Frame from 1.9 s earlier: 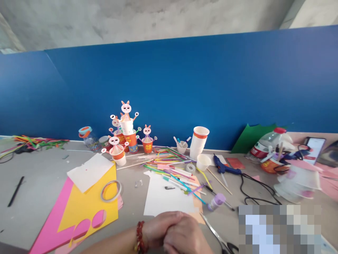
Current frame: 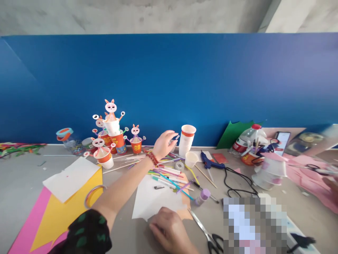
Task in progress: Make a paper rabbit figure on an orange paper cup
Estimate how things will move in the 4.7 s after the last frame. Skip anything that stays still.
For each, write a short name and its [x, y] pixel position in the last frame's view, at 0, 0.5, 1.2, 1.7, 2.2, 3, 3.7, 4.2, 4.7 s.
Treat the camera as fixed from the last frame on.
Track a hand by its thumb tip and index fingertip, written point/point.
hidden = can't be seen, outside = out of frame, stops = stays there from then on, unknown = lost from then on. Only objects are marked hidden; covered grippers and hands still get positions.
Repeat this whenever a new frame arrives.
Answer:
orange paper cup with yellow characters: [188, 132] [190, 132] [191, 127] [160, 186] [149, 193] [147, 193] [149, 220] [144, 208] [147, 207]
black-handled scissors: [206, 234] [206, 234] [206, 234] [206, 234] [206, 234] [208, 235] [167, 221] [159, 198] [161, 193]
left hand: [177, 139]/[179, 135] [186, 132]/[186, 134] [189, 124]/[191, 125] [152, 175]/[154, 175] [149, 192]/[153, 187] [145, 189]/[153, 190] [139, 224]/[163, 203] [138, 212]/[156, 194] [140, 217]/[158, 192]
right hand: [153, 223]/[152, 229] [151, 225]/[152, 228] [158, 217]/[155, 221] [164, 205]/[171, 187] [156, 222]/[158, 200] [223, 253]/[205, 232] [167, 218]/[163, 215] [163, 197]/[159, 201] [167, 201]/[162, 191]

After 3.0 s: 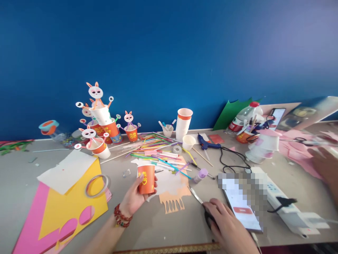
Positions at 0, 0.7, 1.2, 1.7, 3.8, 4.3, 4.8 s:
orange paper cup with yellow characters: [146, 179] [149, 204] [144, 194] [147, 192] [137, 178] [144, 174] [144, 171]
black-handled scissors: [205, 207] [167, 202] [159, 182] [160, 177] hidden [172, 196] [170, 198]
left hand: [144, 175]/[152, 175] [140, 209]/[162, 186] [138, 198]/[155, 178] [141, 202]/[157, 177] [131, 174]/[145, 168] [141, 174]/[150, 170] [145, 170]/[152, 169]
right hand: [218, 220]/[203, 205] [167, 200]/[164, 196] [163, 181]/[159, 185] [166, 184]/[161, 175] unknown

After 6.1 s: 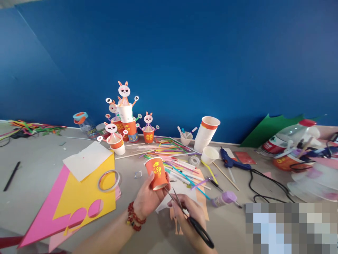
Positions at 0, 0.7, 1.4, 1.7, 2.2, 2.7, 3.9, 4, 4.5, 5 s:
orange paper cup with yellow characters: [156, 173] [159, 177] [159, 178] [170, 179] [170, 183] [166, 181] [161, 175] [162, 176] [167, 184] [166, 182]
black-handled scissors: [185, 212] [183, 215] [185, 223] [197, 211] [198, 205] [193, 206] [190, 210] [190, 210] [192, 215] [188, 224]
left hand: [155, 172]/[164, 169] [158, 173]/[167, 174] [159, 177]/[165, 174] [171, 189]/[166, 171] [171, 190]/[173, 177] [167, 183]/[169, 175] [163, 177]/[167, 175] [163, 177]/[167, 175] [162, 182]/[169, 180] [161, 174]/[174, 180]
right hand: [174, 202]/[170, 205] [173, 203]/[170, 207] [176, 212]/[170, 210] [189, 201]/[181, 195] [189, 195]/[183, 190] [183, 197]/[177, 192] [180, 199]/[174, 195] [180, 199]/[174, 196] [183, 207]/[177, 198] [173, 212]/[168, 207]

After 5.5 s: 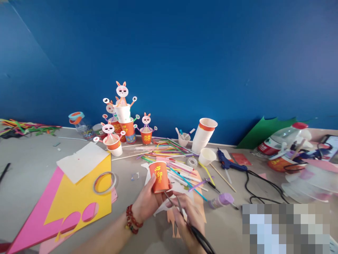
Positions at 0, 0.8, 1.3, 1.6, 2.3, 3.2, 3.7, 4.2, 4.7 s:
black-handled scissors: [185, 219] [181, 216] [179, 218] [180, 211] [180, 209] [176, 215] [181, 202] [175, 218] [184, 206]
left hand: [157, 174]/[168, 180] [157, 175]/[168, 178] [157, 175]/[167, 178] [155, 176]/[165, 178] [156, 176]/[163, 176] [160, 177]/[165, 179] [163, 187]/[170, 180] [164, 179]/[168, 185] [160, 178]/[171, 179]
right hand: [176, 207]/[171, 205] [172, 204]/[168, 204] [170, 204]/[166, 201] [171, 200]/[166, 200] [171, 198]/[165, 199] [169, 200]/[164, 202] [175, 190]/[168, 203] [169, 200]/[164, 201] [173, 195]/[170, 204]

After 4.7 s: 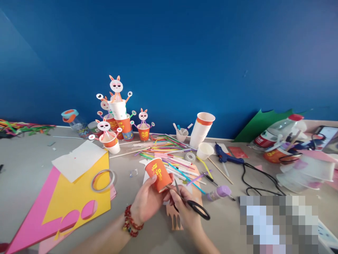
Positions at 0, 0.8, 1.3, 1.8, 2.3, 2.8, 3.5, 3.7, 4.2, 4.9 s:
black-handled scissors: [182, 200] [175, 215] [182, 205] [179, 211] [184, 204] [173, 217] [178, 212] [177, 213] [184, 201] [185, 207]
left hand: [157, 173]/[169, 174] [156, 171]/[168, 178] [154, 171]/[166, 172] [161, 174]/[168, 177] [160, 175]/[169, 176] [160, 176]/[164, 179] [159, 178]/[166, 176] [160, 178]/[169, 177] [158, 184]/[169, 172] [154, 176]/[163, 167]
right hand: [171, 189]/[168, 198] [168, 199]/[162, 198] [168, 193]/[164, 199] [167, 197]/[165, 199] [170, 193]/[168, 199] [167, 200]/[162, 202] [170, 196]/[166, 200] [170, 197]/[166, 201] [174, 191]/[172, 201] [171, 195]/[170, 205]

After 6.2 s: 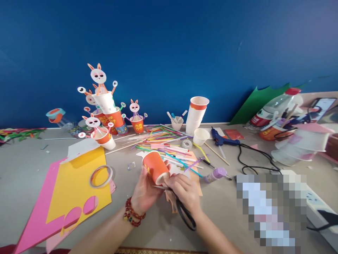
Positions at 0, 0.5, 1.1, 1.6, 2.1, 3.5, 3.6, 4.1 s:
black-handled scissors: [176, 198] [181, 188] [183, 192] [181, 194] [180, 189] [177, 187] stops
left hand: [149, 165]/[163, 161] [156, 171]/[164, 164] [147, 162]/[160, 159] [149, 163]/[160, 163] [153, 165]/[162, 167] [157, 165]/[164, 166] [157, 165]/[164, 166] [158, 165]/[168, 168]
right hand: [167, 185]/[163, 186] [169, 180]/[169, 189] [173, 184]/[171, 193] [168, 185]/[166, 188] stops

